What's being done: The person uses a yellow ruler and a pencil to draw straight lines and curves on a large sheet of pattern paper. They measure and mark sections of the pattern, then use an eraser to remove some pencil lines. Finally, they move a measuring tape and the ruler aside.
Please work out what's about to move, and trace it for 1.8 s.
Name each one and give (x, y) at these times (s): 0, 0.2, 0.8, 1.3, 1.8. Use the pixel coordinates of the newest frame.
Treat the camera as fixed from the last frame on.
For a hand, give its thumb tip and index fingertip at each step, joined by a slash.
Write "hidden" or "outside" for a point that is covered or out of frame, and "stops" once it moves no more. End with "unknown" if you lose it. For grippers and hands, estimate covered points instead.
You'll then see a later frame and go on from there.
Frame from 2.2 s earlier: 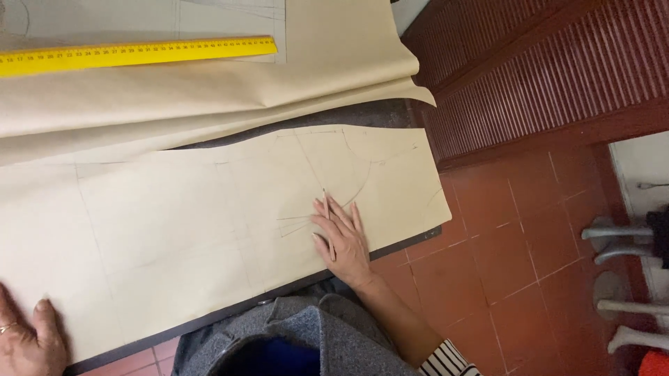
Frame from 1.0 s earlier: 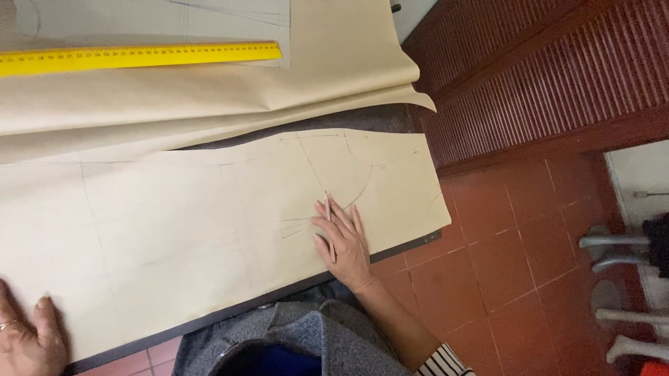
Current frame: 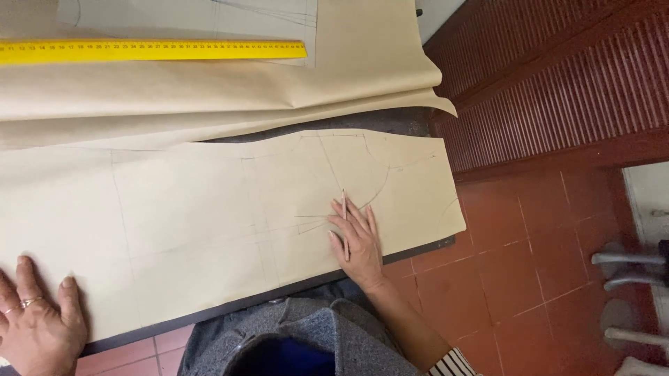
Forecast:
yellow ruler: (141, 50) (141, 50) (141, 50) (146, 65) (205, 73)
wooden pencil: (345, 225) (352, 222) (330, 168) (254, 50) (288, 66)
right hand: (330, 233)/(326, 219) (338, 225)/(333, 213) (319, 165)/(310, 155) (258, 73)/(234, 46) (284, 95)/(272, 70)

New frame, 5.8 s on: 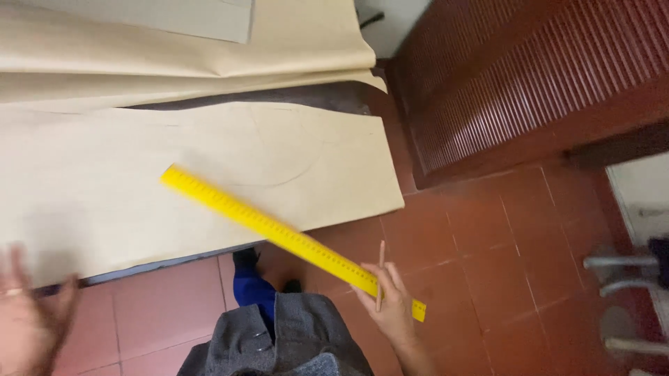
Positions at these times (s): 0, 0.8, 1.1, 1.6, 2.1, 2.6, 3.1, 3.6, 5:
yellow ruler: (293, 241) (140, 172) (84, 21) outside outside stops
wooden pencil: (380, 276) (256, 165) (186, 25) outside (90, 43) (31, 107) outside outside outside
left hand: (74, 282)/(15, 247) outside (34, 269)/outside (36, 259)/outside outside outside outside outside outside
right hand: (354, 289)/(362, 268) (232, 180)/(233, 152) (165, 49)/(167, 26) (134, 6)/outside (82, 53)/(75, 52) (9, 116)/(25, 101) outside outside outside

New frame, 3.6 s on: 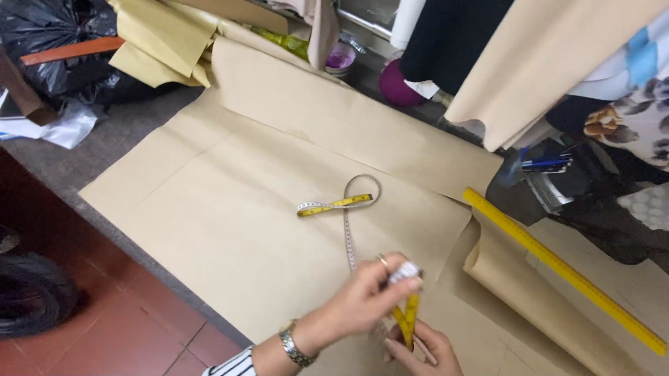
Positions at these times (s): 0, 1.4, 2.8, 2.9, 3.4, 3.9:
wooden pencil: (421, 347) (435, 327) outside outside outside (282, 295)
yellow and white measuring tape: (361, 245) (392, 288) (386, 310) (389, 300) (372, 323) (180, 233)
left hand: (419, 284)/(414, 294) (386, 346)/(388, 343) (347, 349)/(370, 339) (355, 321)/(396, 314) (364, 364)/(376, 343) (167, 203)/(171, 203)
right hand: (386, 342)/(390, 347) (408, 351)/(413, 325) outside outside outside (256, 315)/(263, 290)

